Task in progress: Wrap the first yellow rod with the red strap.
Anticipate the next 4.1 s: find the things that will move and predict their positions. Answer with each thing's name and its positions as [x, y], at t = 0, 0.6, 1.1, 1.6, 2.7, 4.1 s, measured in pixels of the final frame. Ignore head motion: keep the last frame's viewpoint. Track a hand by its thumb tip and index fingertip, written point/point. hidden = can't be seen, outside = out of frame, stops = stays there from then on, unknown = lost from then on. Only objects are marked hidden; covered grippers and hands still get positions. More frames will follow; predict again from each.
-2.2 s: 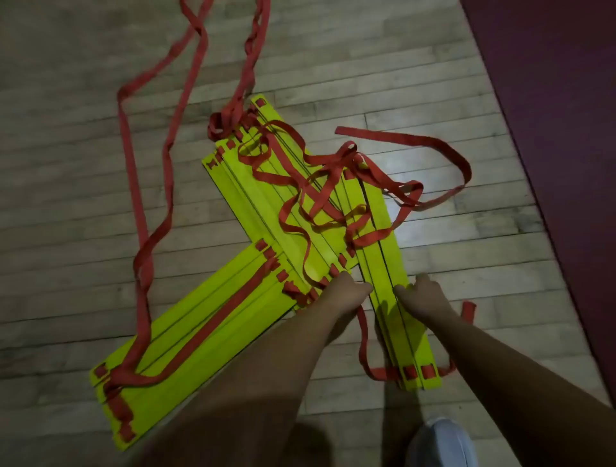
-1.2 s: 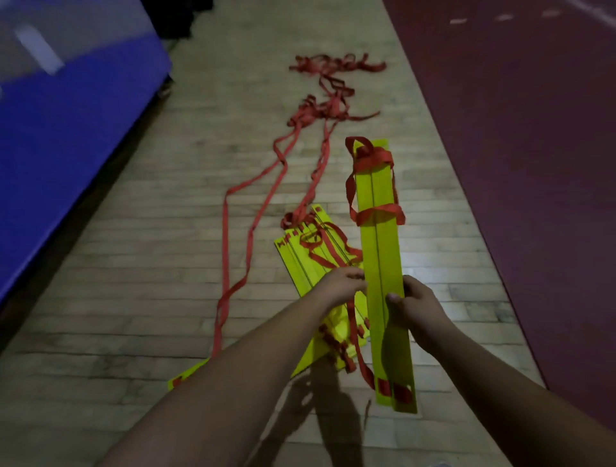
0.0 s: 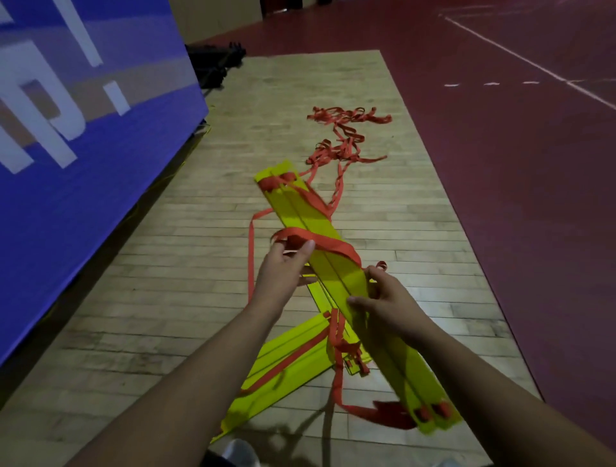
yellow slat bundle (rod): [348, 289] [368, 299] [362, 301] [377, 305] [359, 295] [372, 287]
red strap: [313, 241] [302, 309] [282, 292] [314, 288] [325, 310] [367, 275]
left hand: [310, 244]/[307, 245] [294, 270]/[284, 238] [279, 232]/[280, 236] [295, 258]/[303, 262] [328, 243]/[325, 222] [370, 324]/[356, 305]
right hand: [348, 298]/[352, 284] [379, 307]/[366, 281] [369, 303]/[374, 298] [371, 272]/[370, 268] [345, 280]/[335, 258] [382, 254]/[372, 255]

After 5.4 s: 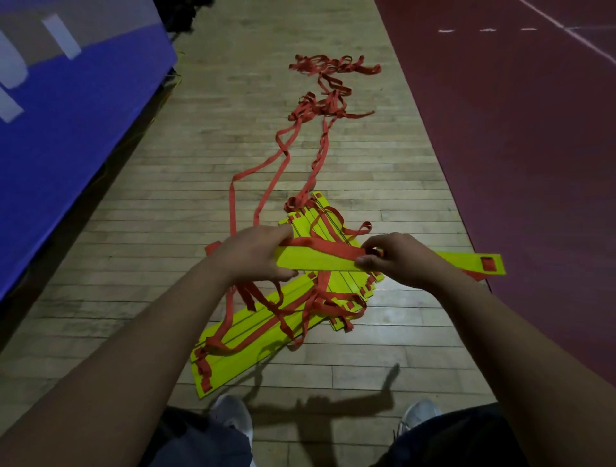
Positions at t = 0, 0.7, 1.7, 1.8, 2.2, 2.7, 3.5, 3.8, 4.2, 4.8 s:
yellow slat bundle (rod): [358, 260] [360, 274] [349, 260] [351, 261] [366, 287] [366, 281] [359, 286] [364, 288] [339, 240] [381, 287]
red strap: [322, 247] [312, 256] [314, 225] [317, 223] [318, 227] [310, 222] [311, 210] [311, 204] [291, 192] [316, 186]
left hand: [296, 276]/[289, 248] [298, 241]/[275, 248] [275, 208]/[277, 209] [275, 206]/[284, 210] [295, 203]/[305, 207] [282, 195]/[308, 203] [298, 187]/[308, 194] [303, 190]/[297, 218] [308, 195]/[308, 210] [312, 202]/[311, 217]
right hand: [354, 258]/[361, 259] [337, 268]/[352, 278] [352, 253]/[361, 264] [353, 253]/[361, 265] [332, 242]/[331, 267] [336, 240]/[338, 262] [328, 230]/[322, 251] [331, 227]/[328, 243] [320, 234]/[316, 228] [336, 235]/[342, 236]

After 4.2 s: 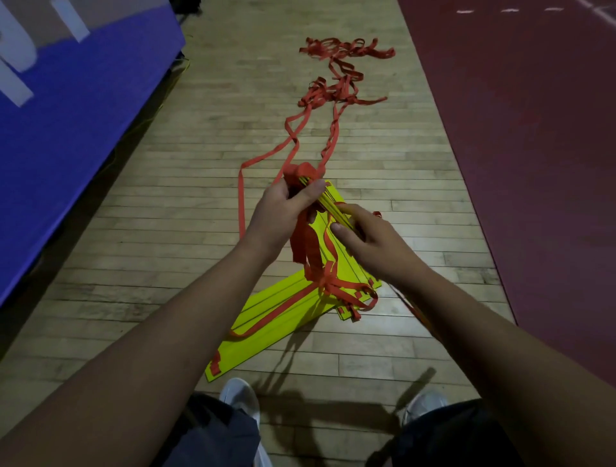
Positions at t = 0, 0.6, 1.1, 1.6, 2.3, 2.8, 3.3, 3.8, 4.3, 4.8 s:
yellow slat bundle (rod): [351, 229] [394, 278] [389, 274] [380, 259] [370, 267] [372, 253] [352, 223] [360, 237] [343, 212] [353, 228]
red strap: [303, 178] [329, 173] [309, 171] [324, 167] [298, 160] [312, 145] [298, 156] [312, 142] [291, 148] [297, 132]
left hand: [321, 181]/[320, 197] [325, 189]/[323, 205] [315, 169]/[321, 193] [303, 172]/[314, 189] [312, 171]/[316, 183] [309, 165]/[314, 171] [320, 170]/[320, 184] [306, 161]/[313, 171] [317, 172]/[318, 187] [301, 165]/[311, 166]
right hand: [332, 222]/[327, 216] [349, 223]/[355, 224] [334, 225]/[349, 221] [352, 220]/[363, 224] [325, 231]/[331, 219] [345, 217]/[357, 220] [336, 223]/[350, 218] [346, 208]/[341, 214] [335, 216]/[326, 187] [334, 216]/[333, 215]

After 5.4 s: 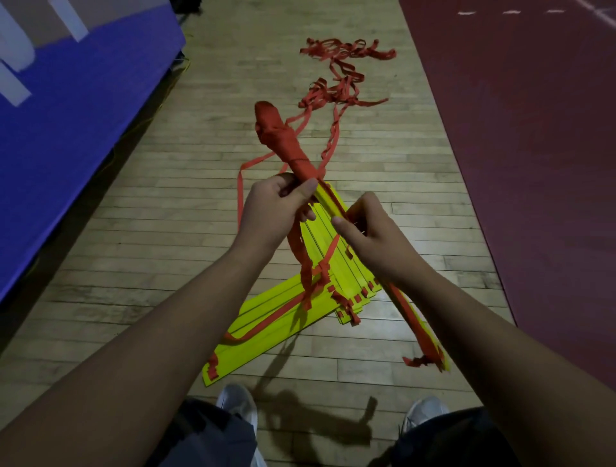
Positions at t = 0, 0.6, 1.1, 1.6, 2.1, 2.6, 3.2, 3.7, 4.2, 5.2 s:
yellow slat bundle (rod): [346, 226] [354, 228] [352, 235] [352, 220] [339, 217] [347, 214] [338, 213] [340, 210] [348, 201] [334, 191]
red strap: [287, 146] [298, 143] [286, 144] [304, 128] [281, 140] [297, 126] [288, 141] [284, 120] [304, 111] [284, 111]
left hand: [310, 181]/[315, 190] [310, 183]/[311, 195] [300, 183]/[310, 185] [307, 179]/[313, 189] [316, 187]/[318, 191] [309, 181]/[314, 185] [333, 189]/[329, 199] [300, 178]/[310, 179] [321, 197]/[317, 207] [309, 180]/[312, 193]
right hand: [333, 219]/[349, 219] [343, 217]/[351, 221] [327, 230]/[340, 212] [341, 227]/[351, 226] [332, 222]/[352, 226] [347, 217]/[356, 224] [339, 226]/[348, 228] [339, 224]/[344, 230] [348, 215]/[353, 215] [351, 221]/[359, 223]

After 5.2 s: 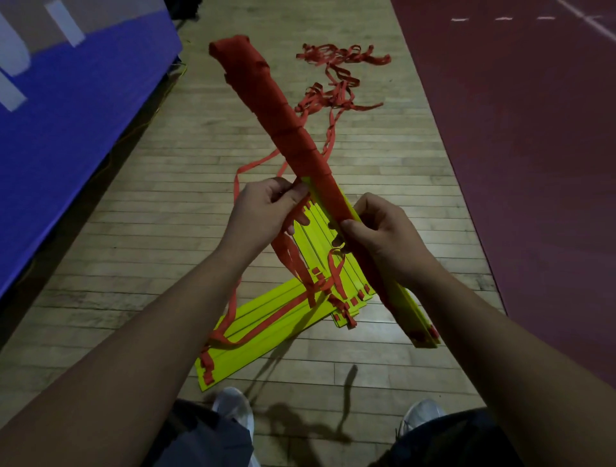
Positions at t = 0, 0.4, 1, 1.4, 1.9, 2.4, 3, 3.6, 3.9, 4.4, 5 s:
yellow slat bundle (rod): [327, 195] [325, 199] [323, 190] [319, 203] [313, 186] [322, 194] [317, 191] [319, 188] [314, 194] [313, 171] [316, 192]
red strap: [277, 116] [260, 129] [276, 105] [258, 138] [272, 104] [273, 126] [271, 106] [272, 105] [272, 112] [272, 93] [271, 113]
left hand: [303, 184]/[306, 196] [317, 184]/[314, 200] [301, 181]/[308, 187] [322, 197]/[318, 208] [300, 189]/[310, 187] [320, 198]/[315, 211] [300, 192]/[312, 187] [320, 193]/[318, 192] [300, 194]/[309, 188] [302, 186]/[305, 192] [301, 195]/[308, 189]
right hand: [344, 224]/[352, 226] [337, 231]/[350, 232] [334, 225]/[347, 227] [336, 237]/[348, 234] [329, 226]/[333, 232] [331, 227]/[347, 230] [333, 227]/[344, 230] [326, 226]/[343, 228] [332, 223]/[335, 212] [339, 223]/[330, 216] [332, 214]/[327, 219]

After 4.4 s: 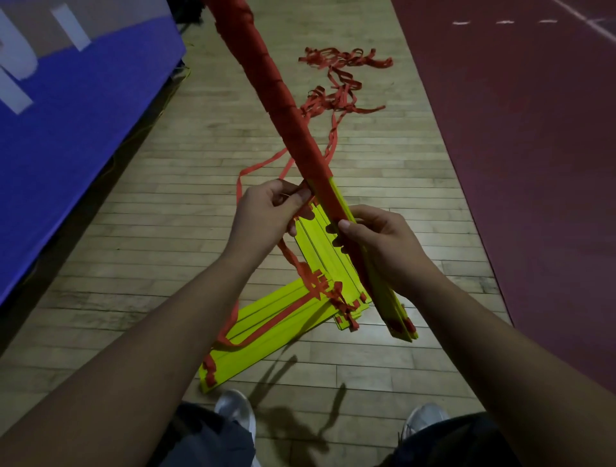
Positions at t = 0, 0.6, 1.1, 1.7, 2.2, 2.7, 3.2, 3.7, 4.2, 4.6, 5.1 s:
yellow slat bundle (rod): [316, 173] [319, 194] [317, 168] [311, 175] [315, 167] [313, 173] [315, 158] [319, 166] [310, 161] [321, 155] [318, 165]
red strap: [275, 96] [274, 116] [286, 97] [275, 104] [278, 98] [291, 98] [285, 93] [298, 100] [277, 96] [289, 93] [292, 97]
left hand: [305, 189]/[308, 194] [304, 197]/[311, 191] [308, 196]/[313, 191] [308, 197]/[315, 196] [309, 190]/[314, 192] [306, 192]/[317, 187] [309, 194]/[317, 193] [326, 196]/[323, 193] [307, 190]/[313, 187] [315, 190]/[319, 189] [314, 197]/[321, 193]
right hand: [342, 225]/[332, 218] [335, 216]/[329, 221] [350, 214]/[340, 222] [339, 219]/[334, 227] [345, 212]/[334, 225] [346, 213]/[328, 226] [348, 209]/[335, 219] [332, 224]/[332, 225] [351, 209]/[326, 228] [356, 206]/[339, 216] [343, 223]/[344, 218]

